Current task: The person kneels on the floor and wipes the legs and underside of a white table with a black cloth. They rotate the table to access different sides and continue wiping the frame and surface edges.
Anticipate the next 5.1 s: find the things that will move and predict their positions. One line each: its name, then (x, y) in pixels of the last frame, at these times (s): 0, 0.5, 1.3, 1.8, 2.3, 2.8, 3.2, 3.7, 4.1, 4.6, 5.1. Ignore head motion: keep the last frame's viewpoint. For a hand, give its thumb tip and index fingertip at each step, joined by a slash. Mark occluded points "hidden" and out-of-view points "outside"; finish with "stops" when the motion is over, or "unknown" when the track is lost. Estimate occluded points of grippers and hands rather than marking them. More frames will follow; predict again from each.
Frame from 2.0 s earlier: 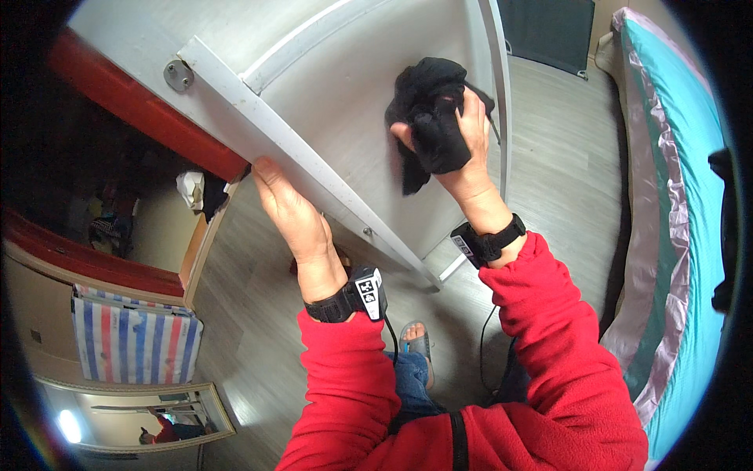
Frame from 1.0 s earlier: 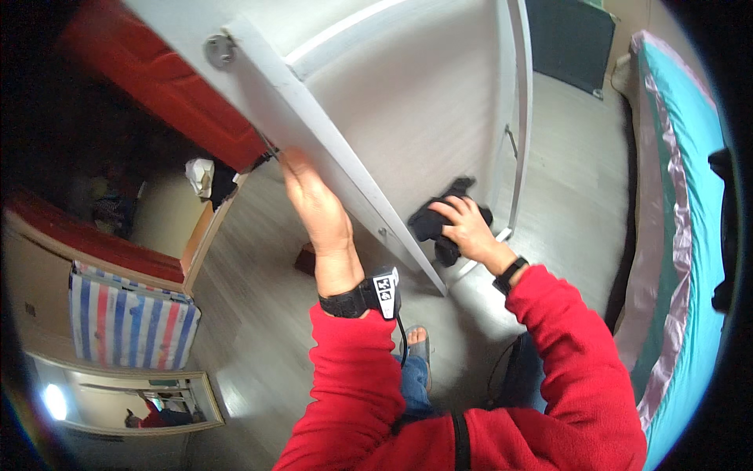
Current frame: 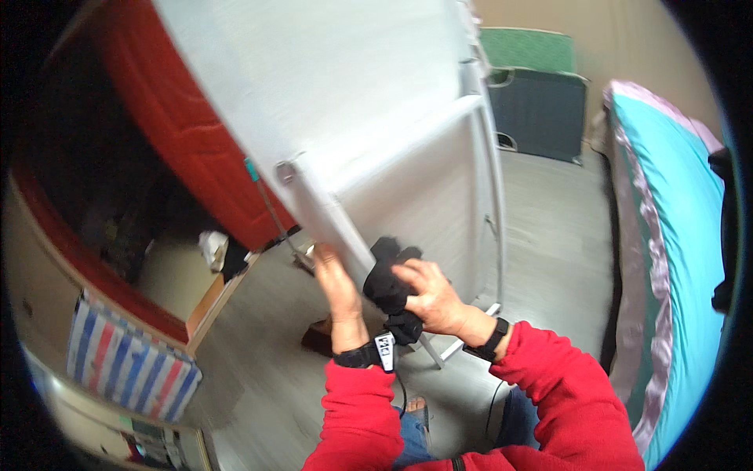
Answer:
white folding table: (376, 130) (374, 137) (382, 198) (370, 217) (378, 193) (358, 103) (359, 91) (371, 124) (365, 122) (334, 96) (313, 25)
black cloth: (391, 283) (469, 294) (495, 226) (523, 313) (472, 350) (506, 338) (520, 334) (502, 345) (490, 372) (455, 420) (483, 415)
left hand: (318, 246)/(323, 231) (309, 247)/(312, 228) (315, 241)/(306, 221) (318, 244)/(306, 222) (314, 249)/(314, 230) (266, 198)/(280, 173) (245, 132)/(264, 127) (198, 57)/(230, 73) (203, 59)/(218, 58) (179, 96)/(201, 87) (193, 101)/(226, 124)
right hand: (405, 314)/(392, 298) (467, 295)/(472, 281) (498, 218)/(503, 198) (527, 295)/(533, 287) (473, 343)/(477, 328) (506, 335)/(510, 319) (519, 330)/(525, 312) (503, 340)/(505, 324) (497, 364)/(497, 355) (460, 416)/(465, 408) (484, 428)/(500, 404)

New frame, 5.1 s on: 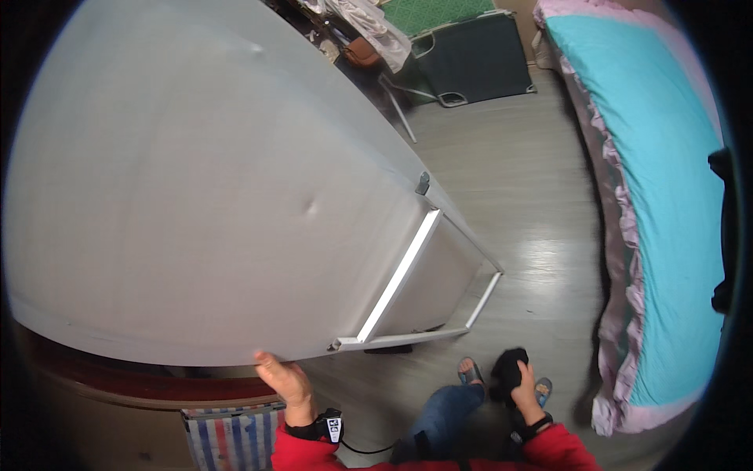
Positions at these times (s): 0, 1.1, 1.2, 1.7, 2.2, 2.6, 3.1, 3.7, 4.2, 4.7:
white folding table: (253, 206) (195, 220) (193, 233) (182, 244) (170, 232) (157, 221) (150, 214) (153, 214) (132, 216) (120, 217)
black cloth: (507, 373) (505, 242) (490, 231) (456, 219) (451, 208) (435, 186) outside (417, 181) (443, 199) (142, 36)
left hand: (254, 357)/(271, 336) (52, 330)/(74, 312) (51, 339)/(72, 316) (64, 367)/(71, 341) (67, 368)/(72, 343) (71, 368)/(76, 341) (69, 359)/(79, 333) (73, 364)/(80, 338) (75, 359)/(84, 332) (82, 348)/(86, 329)
right hand: (511, 381)/(516, 363) (495, 221)/(490, 219) (479, 217)/(474, 212) (439, 207)/(437, 211) (437, 190)/(431, 193) (413, 166)/(413, 172) outside (418, 172)/(409, 160) (435, 178)/(429, 174) (132, 31)/(141, 2)

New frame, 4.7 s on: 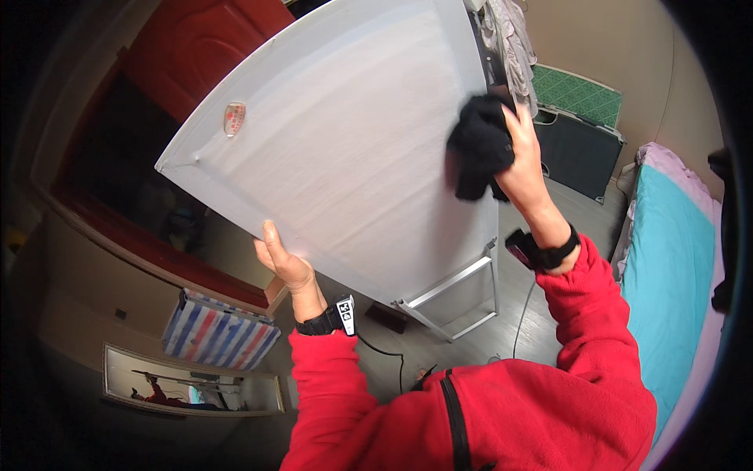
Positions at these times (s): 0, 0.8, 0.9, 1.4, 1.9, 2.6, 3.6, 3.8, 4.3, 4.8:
white folding table: (365, 171) (362, 173) (361, 178) (383, 245) (360, 170) (377, 224) (368, 154) (364, 157) (363, 157) (357, 163)
black cloth: (480, 144) (482, 92) (445, 32) (293, 153) (496, 52) (202, 95) (528, 22) (389, 16) (408, 4) (364, 32)
left hand: (264, 226)/(265, 211) (279, 218)/(279, 202) (281, 218)/(286, 208) (284, 215)/(274, 198) (288, 213)/(297, 219) (301, 213)/(288, 203) (298, 218)/(291, 208) (298, 219)/(288, 204) (306, 221)/(282, 204) (299, 221)/(292, 205)
right hand: (477, 132)/(482, 106) (489, 100)/(493, 68) (442, 18)/outside (304, 220)/(289, 212) (489, 35)/(487, 5) (223, 151)/(206, 136) outside (391, 20)/outside (420, 30)/outside (380, 65)/(336, 19)

